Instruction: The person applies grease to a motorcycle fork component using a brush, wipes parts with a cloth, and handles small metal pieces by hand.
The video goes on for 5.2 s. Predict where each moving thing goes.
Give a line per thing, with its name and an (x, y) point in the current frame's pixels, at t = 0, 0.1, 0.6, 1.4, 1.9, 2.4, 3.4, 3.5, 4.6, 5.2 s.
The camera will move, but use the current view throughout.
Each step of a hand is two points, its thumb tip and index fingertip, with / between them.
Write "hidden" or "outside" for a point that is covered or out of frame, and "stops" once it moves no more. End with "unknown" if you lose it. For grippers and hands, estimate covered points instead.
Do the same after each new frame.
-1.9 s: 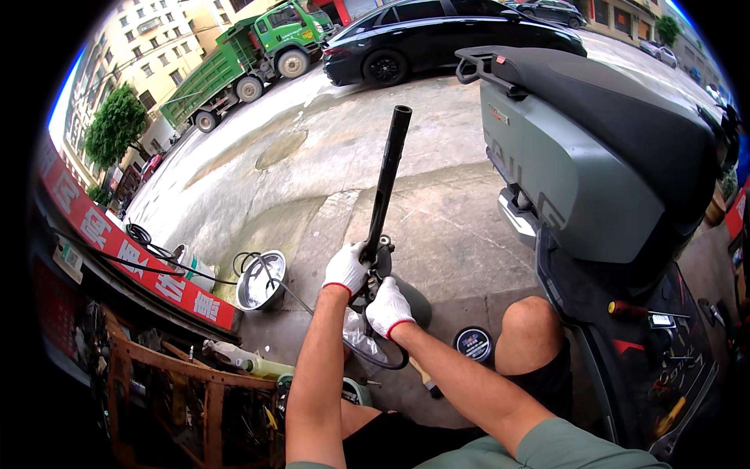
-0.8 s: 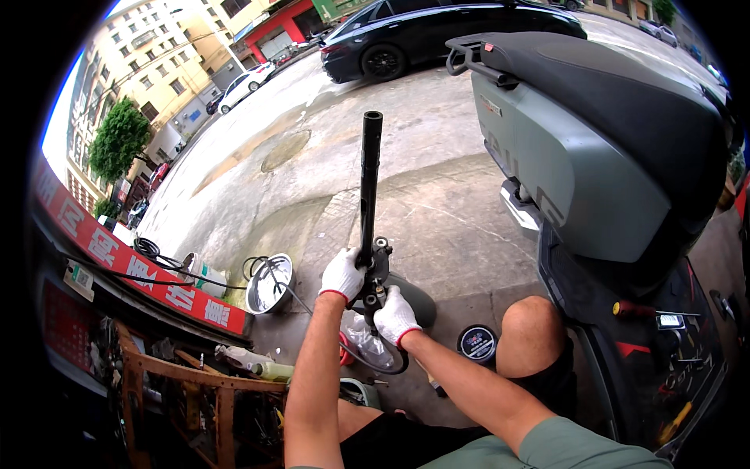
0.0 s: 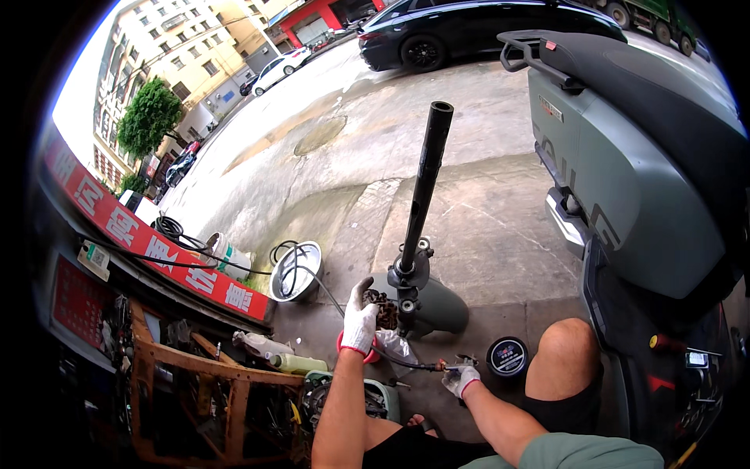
dirty brown patterned rag: (381, 311) (386, 309) (417, 319) (412, 283) (415, 285) (438, 261) (421, 261) (425, 263) (409, 259) (417, 264)
left hand: (374, 307)/(370, 282) (378, 307)/(372, 286) (407, 301)/(408, 294) (401, 294)/(389, 269) (401, 294)/(390, 268) (400, 294)/(391, 267) (396, 297)/(386, 269) stops
right hand: (457, 363)/(451, 364) (452, 360)/(447, 362) (428, 309)/(428, 299) (421, 279)/(415, 271) (420, 286)/(412, 276) (440, 269)/(437, 260) (423, 278)/(414, 265) (431, 279)/(422, 267) (420, 269)/(414, 261) (420, 271)/(418, 266)

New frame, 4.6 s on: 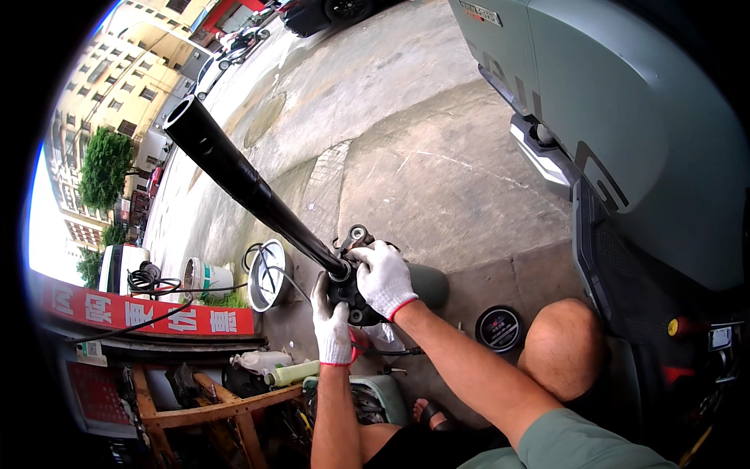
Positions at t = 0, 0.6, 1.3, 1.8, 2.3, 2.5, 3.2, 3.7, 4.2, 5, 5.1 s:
dirty brown patterned rag: (348, 253) (360, 256) (387, 262) (375, 317) (388, 308) (399, 295) (357, 279) (367, 263) (361, 240) (363, 262) (362, 262)
left hand: (342, 305)/(324, 273) (344, 305)/(326, 272) (344, 303)/(329, 272) (351, 306)/(355, 297) (386, 327)/(384, 317) (393, 326)/(395, 316) (337, 295)/(324, 271) (333, 298)/(325, 276) (333, 301)/(329, 280) (321, 252)/(323, 239) (325, 251)/(327, 237)
right hand: (364, 262)/(355, 254) (365, 264)/(362, 257) (401, 258)/(394, 250) (387, 299)/(371, 291) (393, 284)/(384, 290) (401, 282)/(398, 280) (358, 288)/(356, 282) (361, 282)/(364, 273) (355, 268)/(350, 261) (380, 258)/(362, 250) (378, 257)/(360, 250)

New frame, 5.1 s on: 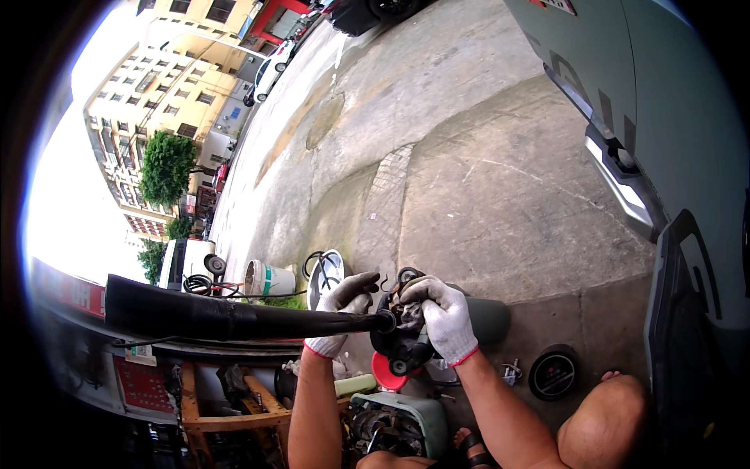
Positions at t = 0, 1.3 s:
left hand: (368, 297)/(373, 278) (374, 298)/(373, 302)
right hand: (427, 306)/(406, 300) (414, 315)/(419, 304)

